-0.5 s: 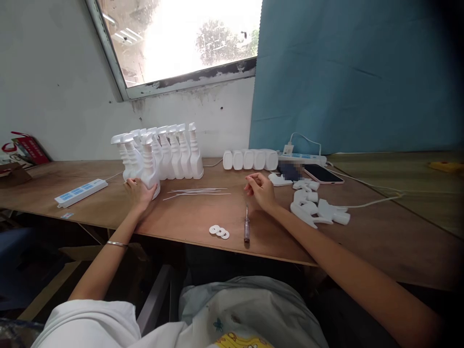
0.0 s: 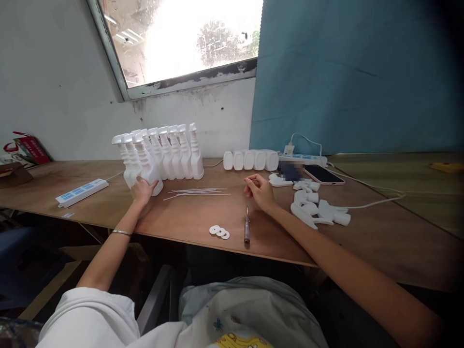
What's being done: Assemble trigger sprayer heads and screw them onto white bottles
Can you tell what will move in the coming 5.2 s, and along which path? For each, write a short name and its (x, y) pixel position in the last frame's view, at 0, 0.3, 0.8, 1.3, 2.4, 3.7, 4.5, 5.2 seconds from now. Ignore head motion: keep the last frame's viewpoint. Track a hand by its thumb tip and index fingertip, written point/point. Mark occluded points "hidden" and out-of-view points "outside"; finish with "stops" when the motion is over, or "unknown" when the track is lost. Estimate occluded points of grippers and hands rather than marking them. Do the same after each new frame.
white trigger sprayer head: (278, 181) (278, 181) (278, 181) (273, 180) (235, 187) (227, 183) (233, 193) (235, 187)
white ring washer: (216, 228) (216, 228) (216, 228) (218, 202) (230, 182) hidden hidden hidden
white ring washer: (213, 230) (213, 230) (216, 230) (218, 205) stops
left hand: (158, 179)/(141, 181) (156, 190)/(138, 189) (213, 236)/(210, 223) (219, 210)/(217, 205) (239, 188)/(229, 180) (226, 176)/(230, 184) (235, 180)/(232, 197) (241, 193)/(238, 187)
right hand: (246, 179)/(246, 182) (237, 194)/(240, 195) (249, 191)/(247, 184) (258, 188)/(264, 180) (235, 193)/(233, 186) (245, 177)/(245, 168) (232, 196)/(234, 188) (238, 192)/(239, 189)

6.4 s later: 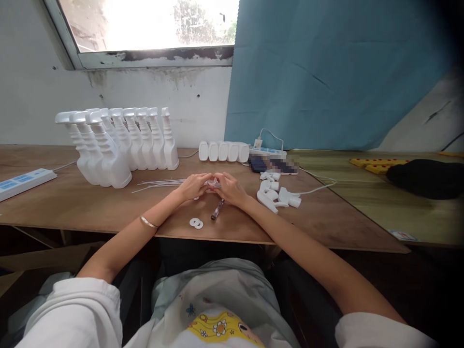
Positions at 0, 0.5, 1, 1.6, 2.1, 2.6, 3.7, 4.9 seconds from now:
thin white dip tube: hidden hidden (180, 182) (192, 153) (202, 175) (201, 187) (177, 151) (213, 142)
left hand: (212, 188)/(213, 184) (197, 196)/(197, 192) (181, 187)/(182, 185) (185, 162)/(188, 161) (200, 181)/(199, 179) (198, 197)/(194, 194) (210, 174)/(205, 175) (213, 178)/(209, 180)
right hand: (211, 188)/(211, 180) (210, 190)/(214, 180) (217, 185)/(223, 176) (214, 187)/(218, 178) (212, 189)/(215, 178) (212, 189)/(215, 179) (207, 193)/(209, 183) (207, 194)/(210, 184)

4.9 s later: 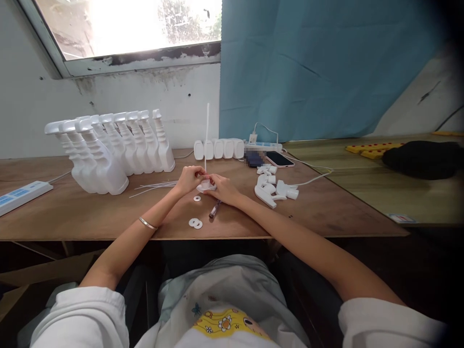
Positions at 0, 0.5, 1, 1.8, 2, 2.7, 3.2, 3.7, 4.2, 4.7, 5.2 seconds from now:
white plastic bottle: (199, 150) (199, 150) (200, 149) (141, 141) (141, 141) (139, 147) (140, 148) (184, 163) (182, 164) (186, 160) (191, 158)
white trigger sprayer head: (206, 186) (209, 183) (217, 177) (240, 160) (243, 160) (242, 160) (241, 161) (229, 168) (227, 170) (232, 167) (234, 165)
thin white dip tube: (207, 140) (204, 141) (220, 139) (201, 140) (205, 140) (201, 147) (202, 148) hidden hidden hidden hidden
left hand: (210, 176)/(206, 179) (204, 171)/(202, 165) (203, 158)/(200, 140) (105, 145)/(112, 143) (106, 149)/(114, 148) (104, 152)/(113, 151) (105, 151)/(116, 151) (154, 152)/(161, 154) (152, 153)/(161, 154) (158, 157)/(165, 153) (168, 157)/(169, 153)
right hand: (205, 193)/(207, 182) (207, 188)/(212, 177) (217, 181)/(222, 171) (238, 160)/(242, 157) (240, 160)/(245, 157) (239, 161)/(243, 157) (239, 162)/(242, 157) (222, 167)/(228, 163) (214, 180)/(226, 163) (226, 161)/(230, 161) (227, 162)/(228, 165)

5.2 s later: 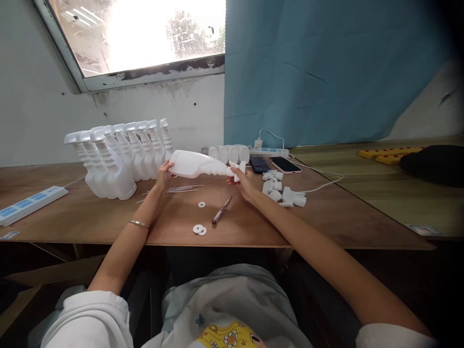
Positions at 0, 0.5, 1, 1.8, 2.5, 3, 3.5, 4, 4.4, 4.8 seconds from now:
white plastic bottle: (196, 164) (197, 168) (202, 173) (211, 183) (212, 183) (205, 158) (137, 166) (139, 167) (136, 167) (134, 167)
white trigger sprayer head: (238, 171) (239, 169) (244, 164) (256, 157) (255, 159) (232, 137) (131, 125) (130, 128) (123, 132) (119, 132)
white trigger sprayer head: (273, 194) (273, 194) (273, 194) (273, 194) (273, 194) (273, 194) (273, 194) (273, 194) (273, 194) (266, 205)
left hand: (174, 164)/(174, 160) (182, 172)/(176, 158) unknown
right hand: (231, 168)/(232, 171) (231, 167)/(232, 170) (239, 161)/(236, 165) (238, 160)/(236, 157) (238, 160)/(239, 160) (223, 173)/(226, 159) (178, 193)/(177, 183) (201, 197)/(194, 193) (257, 195)/(254, 182) (272, 215)/(269, 196)

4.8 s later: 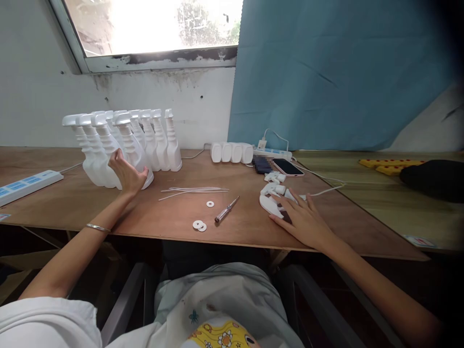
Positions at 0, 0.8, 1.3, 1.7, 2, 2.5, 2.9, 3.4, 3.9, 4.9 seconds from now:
white trigger sprayer head: (272, 206) (219, 173) (218, 177) (217, 185) (213, 184) (217, 180) (215, 186) stops
white ring washer: (210, 204) (214, 200) (212, 191) (211, 183) (211, 181) (214, 177) hidden hidden hidden hidden
left hand: (147, 169)/(122, 150) (216, 204)/(216, 199) (215, 192)/(213, 191) (215, 184)/(207, 182) (214, 180)/(212, 179) (213, 180)/(212, 172) (215, 189)/(211, 186) (213, 190)/(209, 189) (213, 192)/(212, 187) (194, 191)/(191, 186)
right hand: (273, 216)/(271, 197) (222, 178)/(220, 168) (219, 181)/(219, 177) (212, 191)/(213, 178) (213, 188)/(215, 177) (213, 185)/(219, 180) (211, 191)/(216, 187) (211, 193)/(215, 189) (211, 194)/(214, 184) (213, 191)/(218, 182)

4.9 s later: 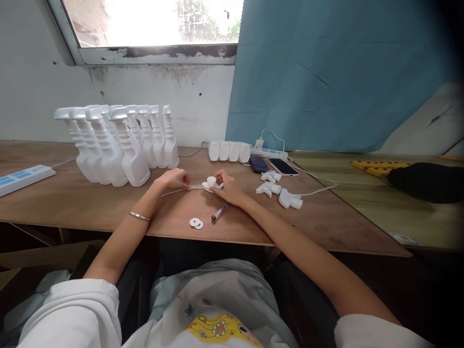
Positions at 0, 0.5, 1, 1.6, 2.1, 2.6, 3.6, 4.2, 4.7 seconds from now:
thin white dip tube: (185, 186) (195, 165) (189, 147) (188, 147) (188, 146) (192, 146) (199, 141) (209, 140) (205, 140)
left hand: (192, 188)/(189, 183) (188, 169)/(190, 167) (200, 162)/(198, 156) (201, 161)/(199, 155) (200, 159)/(198, 154) (201, 160)/(197, 154) (212, 175)/(208, 172) (214, 179)/(210, 174) (214, 181)/(211, 173)

